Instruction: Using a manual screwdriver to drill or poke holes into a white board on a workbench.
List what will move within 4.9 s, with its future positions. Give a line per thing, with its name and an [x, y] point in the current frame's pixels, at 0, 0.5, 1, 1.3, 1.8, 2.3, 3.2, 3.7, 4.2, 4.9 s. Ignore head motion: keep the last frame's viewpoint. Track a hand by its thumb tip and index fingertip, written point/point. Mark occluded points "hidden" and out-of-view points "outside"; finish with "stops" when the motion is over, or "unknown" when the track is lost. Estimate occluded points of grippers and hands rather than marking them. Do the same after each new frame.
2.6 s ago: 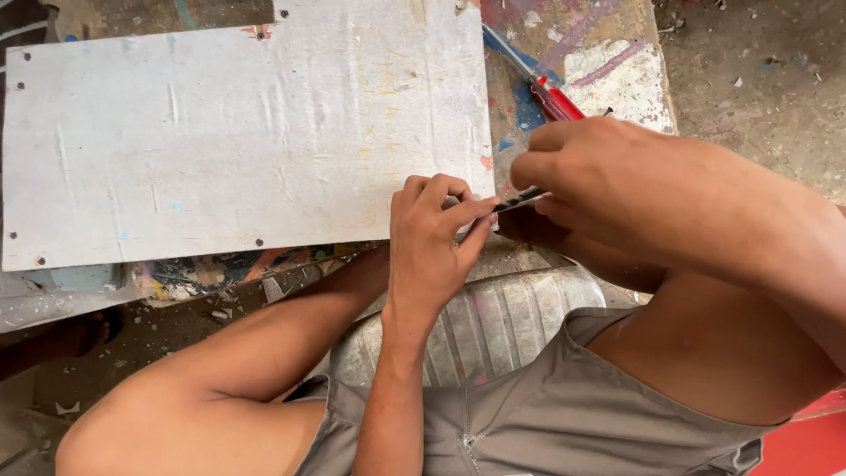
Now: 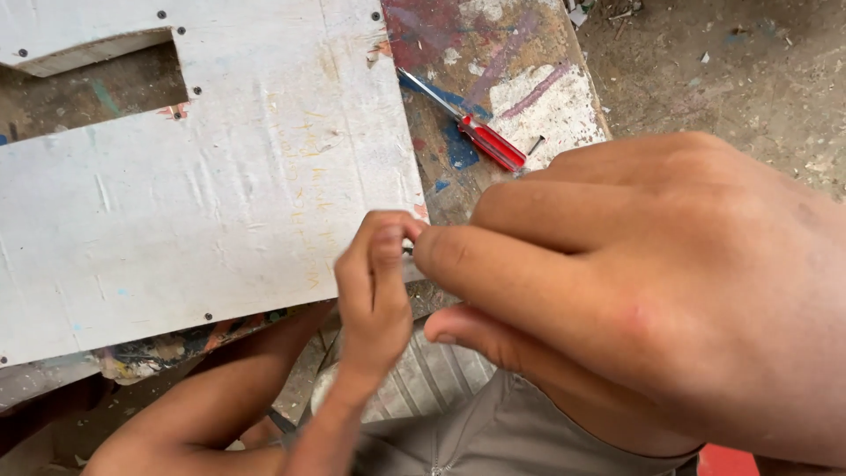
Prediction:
black drill bit: hidden hidden hidden [401, 306] [411, 413] [482, 287] [469, 292] [469, 294] [465, 298] [458, 282]
left hand: [394, 230]/[426, 243] [428, 279]/[415, 312] [420, 271]/[429, 298] [386, 285]/[430, 272] outside/[455, 372] [314, 351]/[331, 337] [301, 349]/[317, 338] [303, 348]/[317, 338] [352, 337]/[365, 339] [372, 372]/[377, 365]

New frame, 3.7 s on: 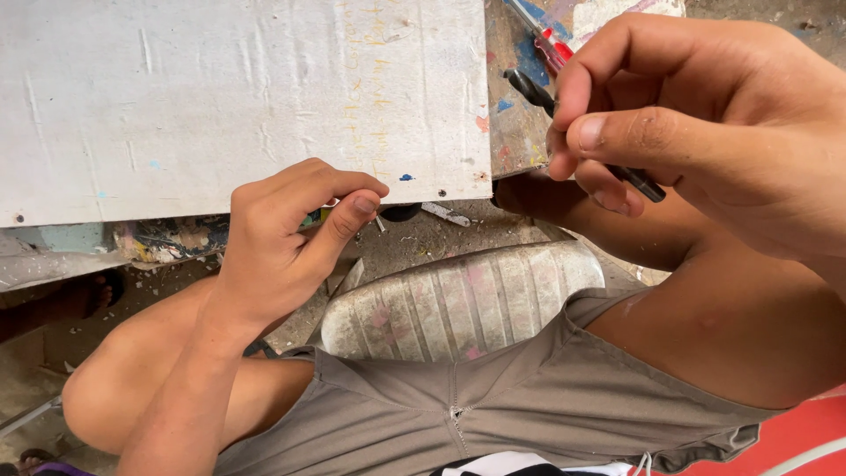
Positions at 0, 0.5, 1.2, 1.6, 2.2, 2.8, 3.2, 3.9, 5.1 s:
black drill bit: [586, 135] [581, 138] [529, 175] [499, 175] [499, 174] [499, 174] [504, 166] hidden [522, 140]
left hand: [370, 196]/[381, 196] [400, 225]/[407, 238] [422, 257]/[427, 253] [459, 196]/[471, 181] [468, 186]/[474, 161] [461, 135]/[467, 116] [445, 111]/[459, 113] [443, 107]/[459, 116] [462, 200]/[484, 138]
right hand: [574, 128]/[570, 130] [568, 127]/[563, 130] [552, 180]/[585, 171] [494, 198]/[539, 179] [517, 169]/[518, 176] [509, 170]/[530, 187] [517, 168]/[554, 163] [500, 162]/[516, 173] [551, 153]/[526, 129]

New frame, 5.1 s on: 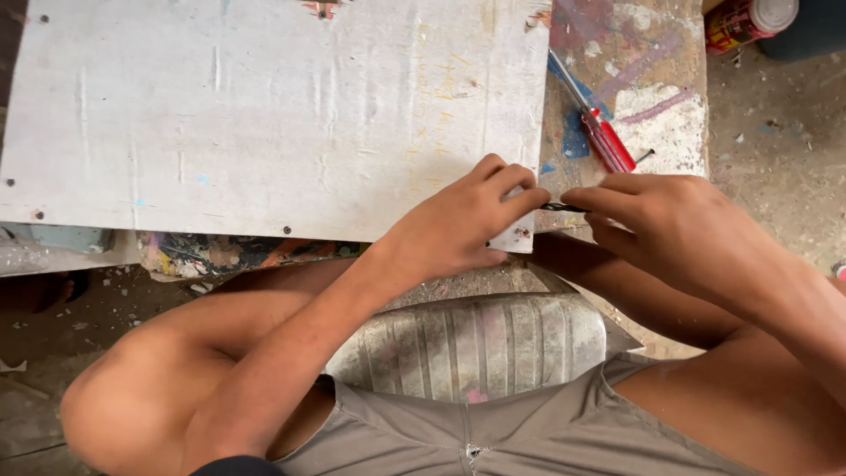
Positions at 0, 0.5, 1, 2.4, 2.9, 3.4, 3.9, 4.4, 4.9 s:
black drill bit: [568, 208] [600, 210] [588, 216] [581, 219] hidden hidden hidden hidden hidden
left hand: [502, 253]/[537, 202] [523, 249]/[547, 199] [538, 213]/[558, 209] [565, 225]/[566, 227] [559, 226]/[566, 231] [572, 227]/[587, 233] [572, 238]/[564, 248] [577, 237]/[600, 224] [562, 235]/[550, 237]
right hand: [595, 224]/[573, 199] [606, 223]/[581, 211] [600, 229]/[586, 214] [583, 227]/[626, 227] [586, 224]/[628, 233] [578, 212]/[626, 245] [595, 247]/[618, 247] [586, 235]/[593, 211] [584, 240]/[603, 231]

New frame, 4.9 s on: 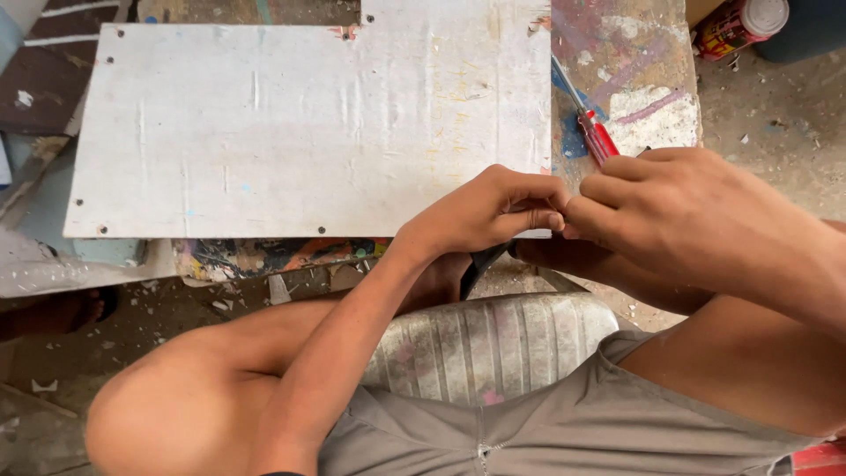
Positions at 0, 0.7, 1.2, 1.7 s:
left hand: [566, 222]/[555, 226] [608, 230]/[621, 205] [625, 209]/[596, 245] [662, 192]/[630, 224]
right hand: [587, 228]/[604, 219] [588, 211]/[623, 212] [727, 140]/[756, 183] [765, 159]/[794, 194]

